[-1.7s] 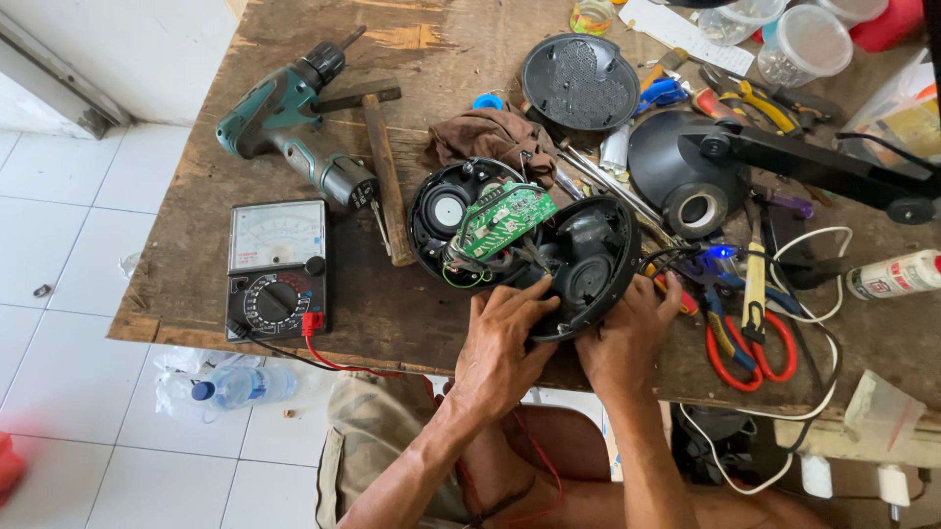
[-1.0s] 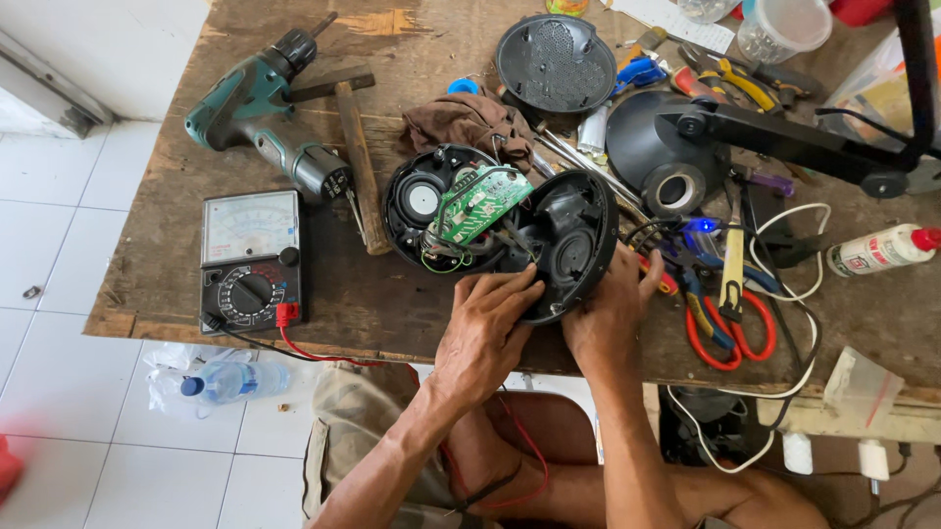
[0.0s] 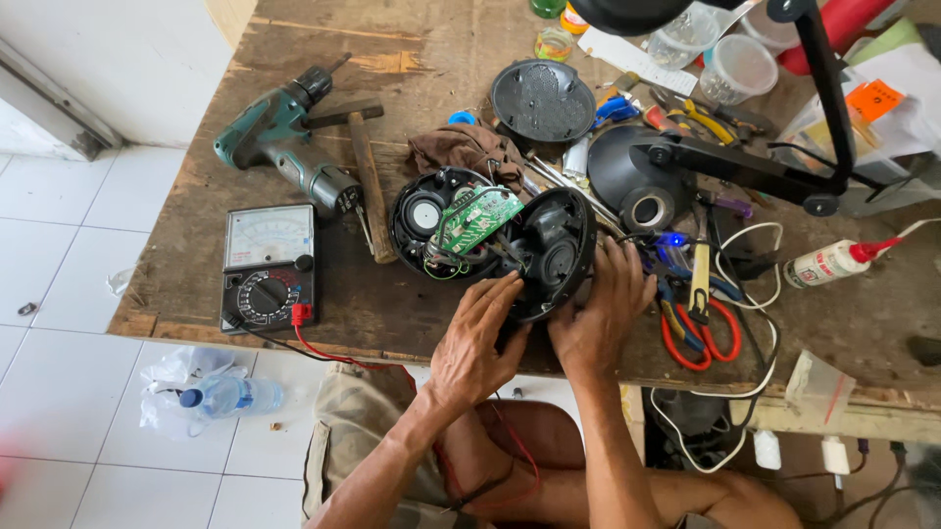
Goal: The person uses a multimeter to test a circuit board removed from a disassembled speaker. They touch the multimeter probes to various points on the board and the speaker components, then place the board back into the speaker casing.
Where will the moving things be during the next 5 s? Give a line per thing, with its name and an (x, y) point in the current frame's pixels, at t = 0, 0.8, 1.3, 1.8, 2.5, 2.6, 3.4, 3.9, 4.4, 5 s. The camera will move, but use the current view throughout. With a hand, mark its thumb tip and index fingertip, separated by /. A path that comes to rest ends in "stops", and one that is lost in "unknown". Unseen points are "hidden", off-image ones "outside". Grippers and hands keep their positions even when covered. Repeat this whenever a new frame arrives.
red multimeter probe: hidden hidden hidden hidden (507, 438) (509, 434) (530, 469) (533, 439) (545, 442) (566, 452)
black multimeter probe: (481, 489) (481, 489) (481, 489) (481, 489) (481, 446) (481, 444) (494, 465) (458, 428) (484, 433) (485, 434)
left hand: (529, 326)/(523, 281) (438, 380)/(434, 332) (440, 386)/(437, 329) (435, 387)/(434, 331) (449, 416)/(448, 352) (452, 428)/(456, 364) (468, 471)/(479, 456) (462, 431)/(461, 423) (488, 438)/(493, 426) (488, 434)/(488, 427)
right hand: (571, 298)/(590, 246) (600, 438)/(668, 414) (499, 464)/(507, 429) (490, 488)/(481, 441) (515, 471)/(516, 463) (517, 471)/(518, 462) (510, 464)/(508, 450) (537, 452)/(534, 428) (549, 458)/(541, 419) (552, 428)/(548, 406)

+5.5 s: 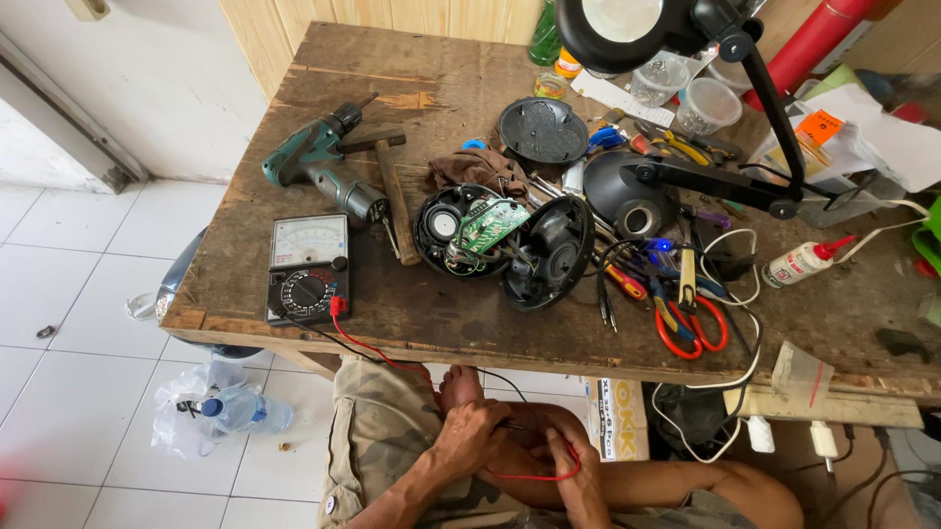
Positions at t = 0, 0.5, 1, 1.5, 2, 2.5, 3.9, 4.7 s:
red multimeter probe: (570, 450) (571, 449) (570, 450) (574, 451) (576, 449) (568, 449) (570, 453) (610, 452)
black multimeter probe: (503, 426) (505, 426) (503, 423) (491, 432) (498, 436) (509, 445) (514, 449) (442, 372)
left hand: (500, 430)/(499, 425) (501, 429)/(500, 425) (501, 430)/(503, 424) (515, 421)/(487, 436) (523, 429)/(526, 387) (531, 423)/(528, 418) (529, 426)/(533, 420) (463, 355)/(460, 321)
right hand: (551, 431)/(543, 417) (550, 431)/(541, 418) (550, 432)/(540, 424) (554, 431)/(547, 417) (560, 427)/(551, 413) (553, 433)/(544, 427) (555, 430)/(542, 422) (597, 424)/(580, 408)

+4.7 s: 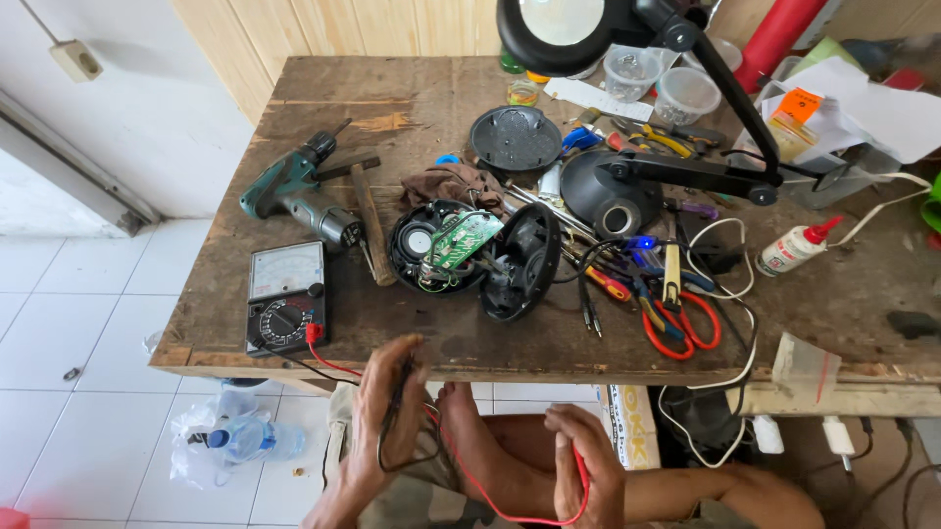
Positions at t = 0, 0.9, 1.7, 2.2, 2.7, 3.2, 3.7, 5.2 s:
black domed speaker shell: (522, 262) (522, 262) (529, 229) (515, 215) stops
round black speaker base with drivers: (432, 247) (425, 251) (449, 290) (457, 293) (456, 294) (455, 293) (457, 276) (451, 272)
green circuit board: (466, 240) (456, 242) (473, 263) (463, 252) (461, 251) (465, 253) (505, 250) (513, 252)
red multimeter probe: (579, 463) (472, 371) (530, 345) (550, 348) (483, 297) (499, 299) (547, 286) (565, 275)
black multimeter probe: (397, 394) (397, 283) (460, 337) (401, 296) (414, 277) (424, 284) (456, 286) (493, 285)
left hand: (418, 375)/(414, 341) (424, 266)/(424, 249) (486, 313)/(488, 290) (421, 276)/(428, 260) (438, 261)/(436, 251) (450, 274)/(443, 265) (483, 276)/(480, 262) (512, 275)/(514, 262)
right hand: (565, 435)/(547, 419) (455, 336)/(450, 311) (518, 317)/(516, 294) (546, 319)/(529, 305) (452, 285)/(472, 251) (479, 286)/(483, 260) (535, 268)/(534, 252) (545, 271)/(548, 268)

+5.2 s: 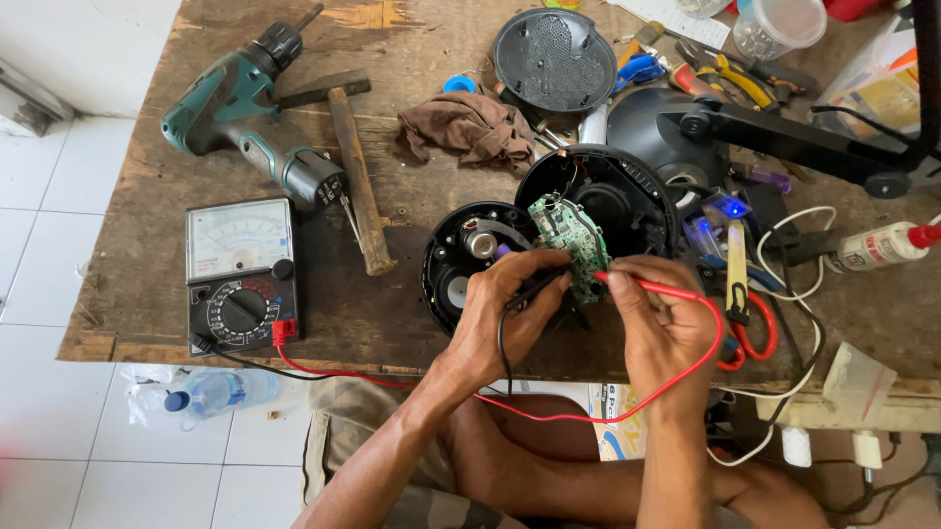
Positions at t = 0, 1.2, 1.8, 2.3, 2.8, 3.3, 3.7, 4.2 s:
red multimeter probe: (640, 284) (633, 283) (632, 283) (636, 280) (633, 281) (633, 280) (641, 284) (645, 345)
black multimeter probe: (537, 287) (540, 289) (539, 289) (540, 294) (541, 296) (543, 295) (537, 293) (448, 346)
left hand: (566, 277)/(568, 257) (570, 283)/(573, 262) (569, 282)/(574, 262) (571, 291)/(575, 267) (572, 292)/(576, 269) (572, 292)/(579, 268) (567, 288)/(572, 262) (476, 303)/(495, 284)
right hand: (611, 274)/(615, 270) (604, 269)/(607, 263) (601, 271)/(603, 267) (610, 266)/(612, 262) (605, 265)/(607, 261) (603, 267)/(607, 263) (613, 271)/(613, 261) (633, 324)/(627, 288)

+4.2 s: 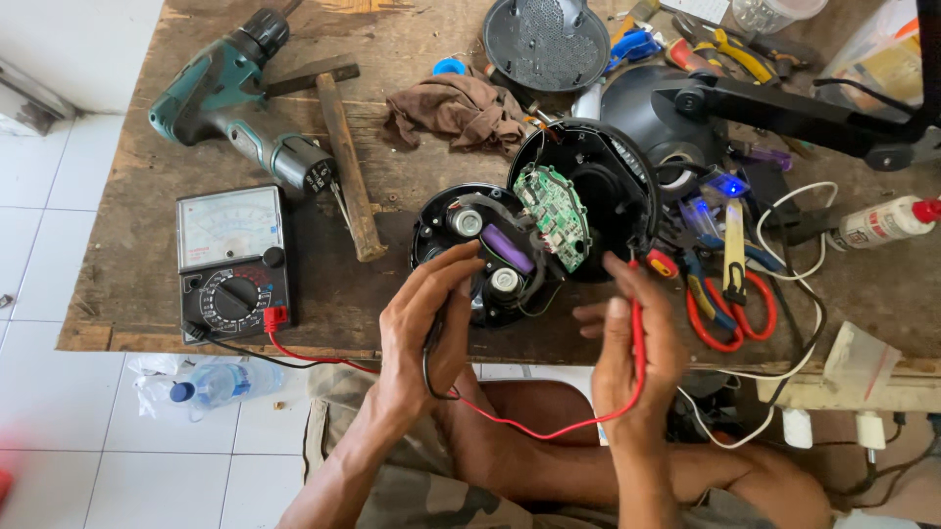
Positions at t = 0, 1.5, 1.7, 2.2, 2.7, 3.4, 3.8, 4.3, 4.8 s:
black domed speaker shell: (594, 188) (584, 202) (586, 210) stops
green circuit board: (553, 216) (553, 216) (553, 216) (514, 225) (558, 227) (567, 243) (545, 238) stops
red multimeter probe: (637, 323) (629, 309) (654, 320) (567, 292) (601, 315) (611, 335) (580, 348) (498, 274) (574, 247)
black multimeter probe: (437, 326) (434, 346) (433, 340) (433, 349) (434, 357) (435, 355) (445, 356) (445, 357) (419, 333)
left hand: (464, 283)/(482, 263) (485, 319)/(456, 274) (484, 311)/(454, 261) (506, 306)/(514, 251) (449, 317)/(461, 278) (458, 348)/(465, 273) (473, 361)/(474, 277) (452, 338)/(472, 278) (443, 300)/(418, 243)
right hand: (624, 303)/(618, 266) (581, 278)/(615, 256) (605, 288)/(650, 265) (529, 269)/(546, 247) (579, 273)/(583, 263) (579, 304)/(600, 286) (556, 306)/(563, 289) (497, 256)/(509, 240) (522, 250)/(536, 228)

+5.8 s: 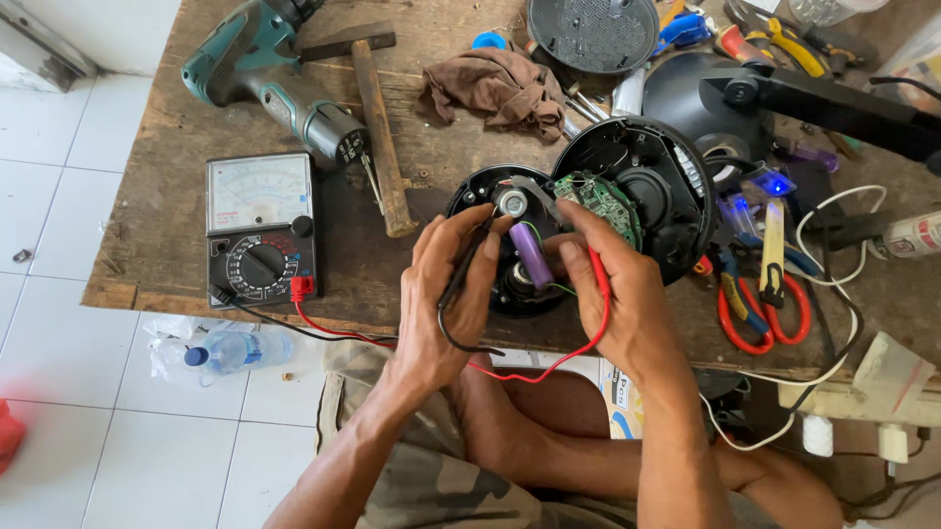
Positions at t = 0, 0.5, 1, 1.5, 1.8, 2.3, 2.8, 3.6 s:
purple cylindrical battery: (531, 254) (543, 251) (540, 249) (541, 248) (543, 247) (543, 240) (543, 224) (539, 271)
red multimeter probe: (598, 272) (617, 283) (613, 280) (601, 288) (598, 294) (556, 276) (577, 254) (622, 305)
black multimeter probe: (465, 264) (479, 256) (493, 256) (499, 247) (504, 243) (502, 246) (489, 245) (474, 265)
left hand: (492, 244)/(491, 209) (524, 241)/(533, 228) (520, 245)/(523, 223) (528, 238)/(524, 221) (532, 240)/(520, 221) (529, 240)/(516, 227) (518, 238)/(510, 226) (503, 254)/(504, 244)
right hand: (567, 247)/(550, 204) (580, 282)/(575, 264) (572, 276)/(563, 269) (565, 280)/(553, 273) (563, 283)/(552, 275) (557, 260)/(559, 244) (551, 241)/(578, 222) (591, 275)/(590, 227)

